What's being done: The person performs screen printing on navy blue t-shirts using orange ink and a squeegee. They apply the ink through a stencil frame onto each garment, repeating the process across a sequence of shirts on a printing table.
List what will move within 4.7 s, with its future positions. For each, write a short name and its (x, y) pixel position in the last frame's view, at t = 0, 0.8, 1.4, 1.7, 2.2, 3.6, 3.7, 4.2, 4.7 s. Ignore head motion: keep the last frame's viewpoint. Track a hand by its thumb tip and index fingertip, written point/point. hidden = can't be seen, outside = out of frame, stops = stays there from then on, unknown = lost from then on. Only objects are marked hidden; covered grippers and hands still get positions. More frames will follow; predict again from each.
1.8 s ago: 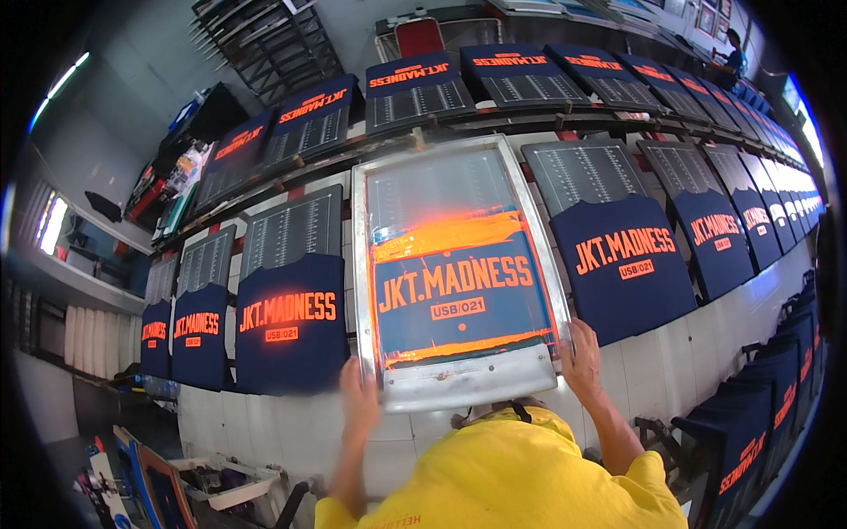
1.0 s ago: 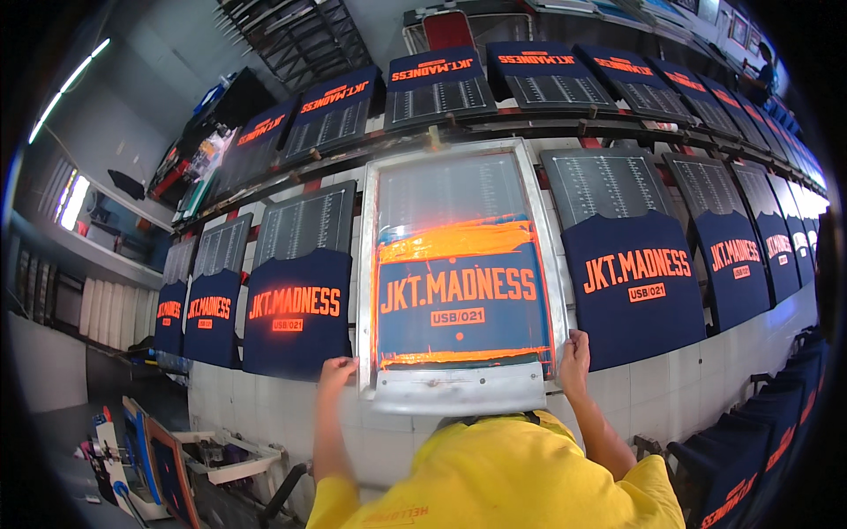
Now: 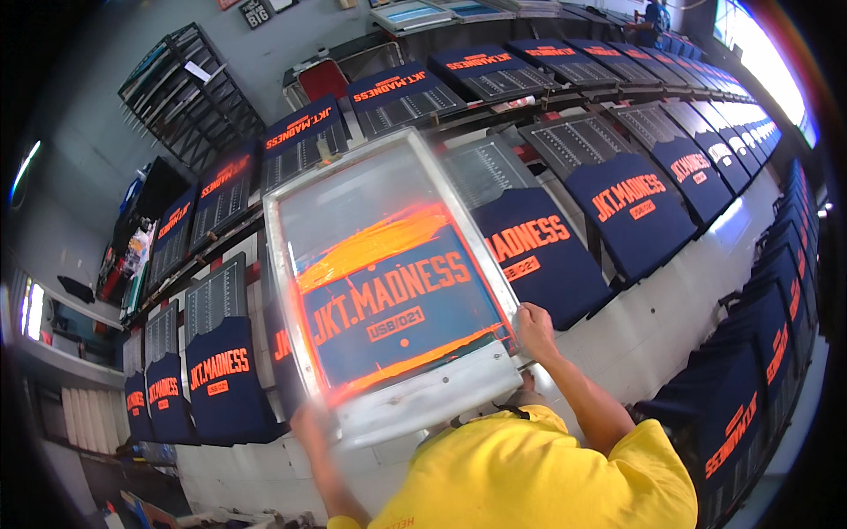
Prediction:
metal screen printing frame: (384, 278) (497, 235) (493, 234) stops
aluminum-handled squeegee: (426, 399) (426, 399) (426, 399) (426, 399) (426, 399) (490, 236) (484, 231) (481, 230) (491, 263)
left hand: (311, 400)/(315, 402) (425, 351)/(426, 356) (421, 351)/(421, 357) (420, 353)/(417, 362) (424, 345)/(420, 356) (543, 351)/(553, 367) stops
right hand: (524, 307)/(519, 310) (612, 264)/(609, 273) (607, 261)/(604, 270) (603, 262)/(598, 269) (603, 259)/(598, 258) (523, 233)/(521, 219) (515, 226)/(512, 212) (506, 224)/(500, 211) (523, 252)/(518, 243)

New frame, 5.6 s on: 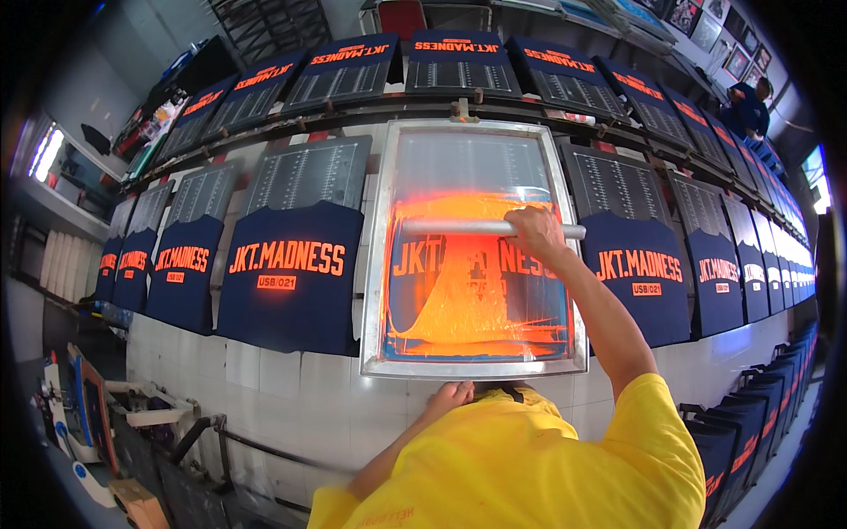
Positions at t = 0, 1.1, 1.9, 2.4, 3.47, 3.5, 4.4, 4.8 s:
aluminum-handled squeegee: (492, 229) (488, 342) (488, 326) (486, 338) (484, 337) (485, 337) (474, 279) (468, 341)
left hand: (469, 381)/(470, 398) (467, 375)/(468, 391) (466, 375)/(465, 386) (466, 381)/(473, 393) (409, 340)/(421, 323) (409, 336)/(421, 320) (392, 284)/(401, 272) (389, 343)/(402, 328)
right hand: (511, 237)/(514, 227) (510, 354)/(514, 342) (512, 337)/(511, 330) (510, 342)/(510, 337) (559, 339)/(558, 333) (559, 335)/(558, 329) (552, 280)/(551, 274) (546, 341)/(545, 335)

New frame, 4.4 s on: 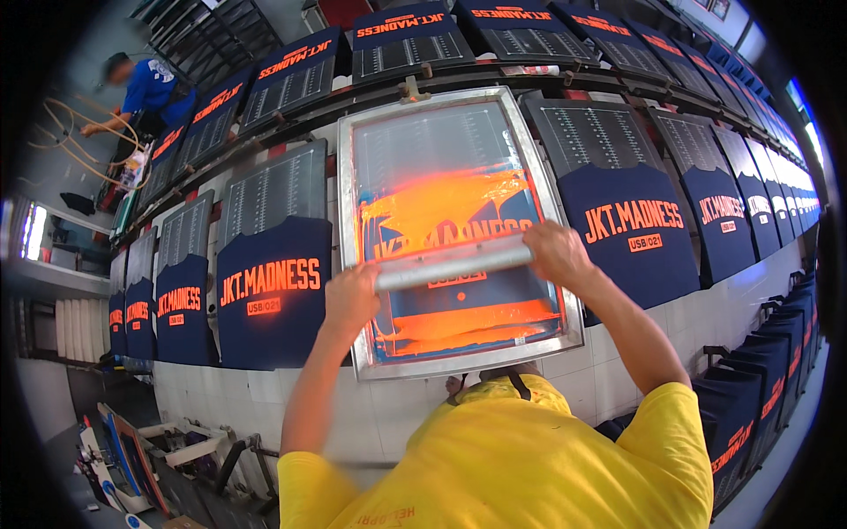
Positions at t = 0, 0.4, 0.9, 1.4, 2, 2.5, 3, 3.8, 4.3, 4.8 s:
metal screen printing frame: (450, 222) (450, 222) (450, 222) (450, 222) (450, 222) (450, 222) (445, 220) (444, 221) (450, 219) (554, 201)
aluminum-handled squeegee: (454, 264) (462, 329) (449, 249) (439, 195) (463, 302) (466, 340) (652, 309) stops
left hand: (368, 288)/(374, 275) (379, 347)/(388, 330) (369, 260)/(375, 247) (355, 218)/(360, 210) (376, 333)/(383, 319) (395, 375)/(401, 355) (349, 335)/(341, 325) (340, 324)/(342, 332) (334, 324)/(342, 327) (453, 316)/(459, 322)
right hand: (535, 252)/(533, 246) (540, 318)/(537, 313) (523, 236)/(519, 229) (518, 183)/(516, 178) (553, 303)/(550, 301) (527, 364)/(536, 337) (572, 300)/(575, 283) (569, 284)/(566, 279) (570, 284)/(568, 277) (655, 265)/(651, 258)

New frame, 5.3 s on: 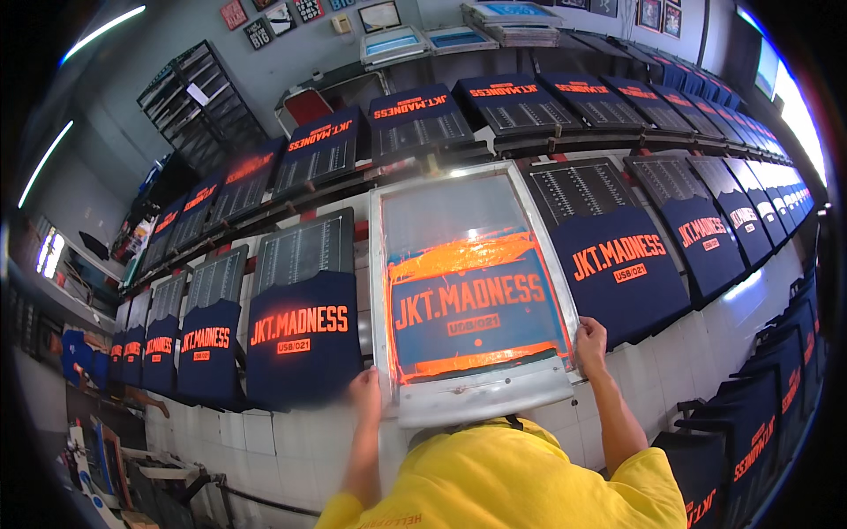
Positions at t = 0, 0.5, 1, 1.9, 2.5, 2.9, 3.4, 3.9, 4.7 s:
metal screen printing frame: (466, 280) (460, 271) (456, 272) (458, 274) (457, 276) (468, 272) (462, 270) (457, 265) (480, 266)
left hand: (373, 367)/(378, 372) (369, 359)/(374, 363) (367, 361)/(372, 367) (376, 358)/(375, 369) (382, 362)/(382, 360) (394, 359)/(392, 350) (397, 360)/(393, 349) (403, 359)/(397, 345) (405, 360)/(398, 345)
right hand: (581, 327)/(578, 320) (573, 315)/(569, 310) (572, 318)/(568, 312) (573, 316)/(569, 312) (580, 310)/(577, 301) (585, 306)/(587, 297) (569, 311)/(584, 303) (567, 305)/(584, 303) (599, 306)/(592, 291)

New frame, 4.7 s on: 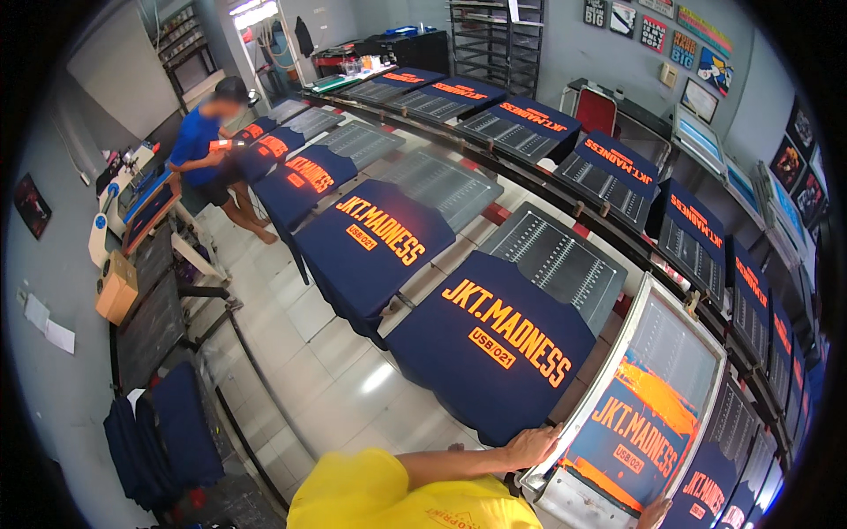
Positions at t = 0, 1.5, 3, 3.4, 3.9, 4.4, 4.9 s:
metal screen printing frame: (646, 410) (642, 406) (656, 422) (653, 430) (652, 428) stops
aluminum-handled squeegee: (582, 504) (582, 504) (582, 504) (581, 502) (594, 490) (646, 417) (650, 390)
left hand: (556, 442)/(560, 424) (546, 428)/(544, 418) (541, 420)/(527, 424) (535, 517)/(524, 523) (566, 504)/(564, 515) (560, 509)/(546, 523) (559, 512)/(544, 525)
right hand: (656, 502)/(664, 489) (658, 494)/(663, 490) (652, 508)/(659, 501) outside/(606, 519) (608, 514)/(617, 507) (656, 442)/(666, 435) (660, 408)/(667, 397)

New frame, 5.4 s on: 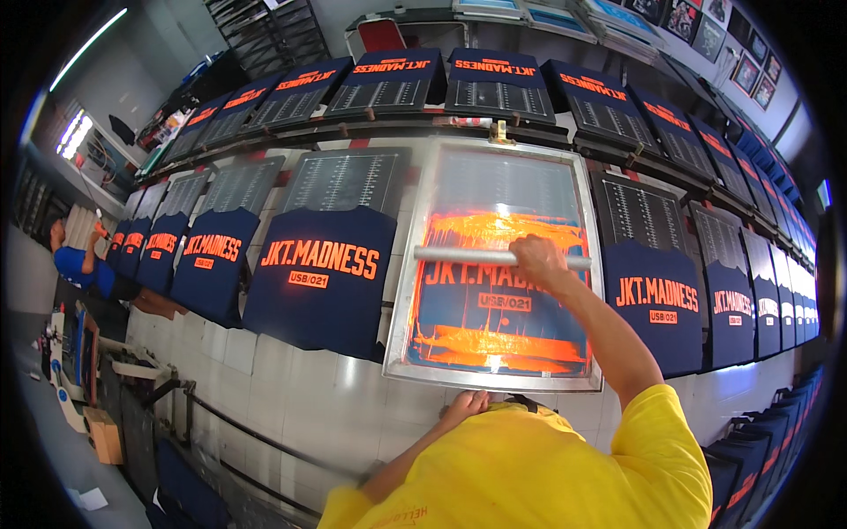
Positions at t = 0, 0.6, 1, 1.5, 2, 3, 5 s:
aluminum-handled squeegee: (502, 258) (525, 285) (519, 246) (510, 348) (499, 368) (496, 371) (506, 354)
left hand: (484, 390)/(481, 408) (483, 390)/(479, 409) (480, 393)/(478, 411) (479, 390)/(476, 409) (481, 392)/(481, 402) (384, 331)/(382, 331) (428, 352)/(440, 340)
right hand: (518, 267)/(518, 259) (541, 292)/(545, 285) (534, 256)/(539, 248) (529, 352)/(531, 346) (509, 394)/(521, 376) (595, 346)/(593, 339) (574, 377)/(579, 362)

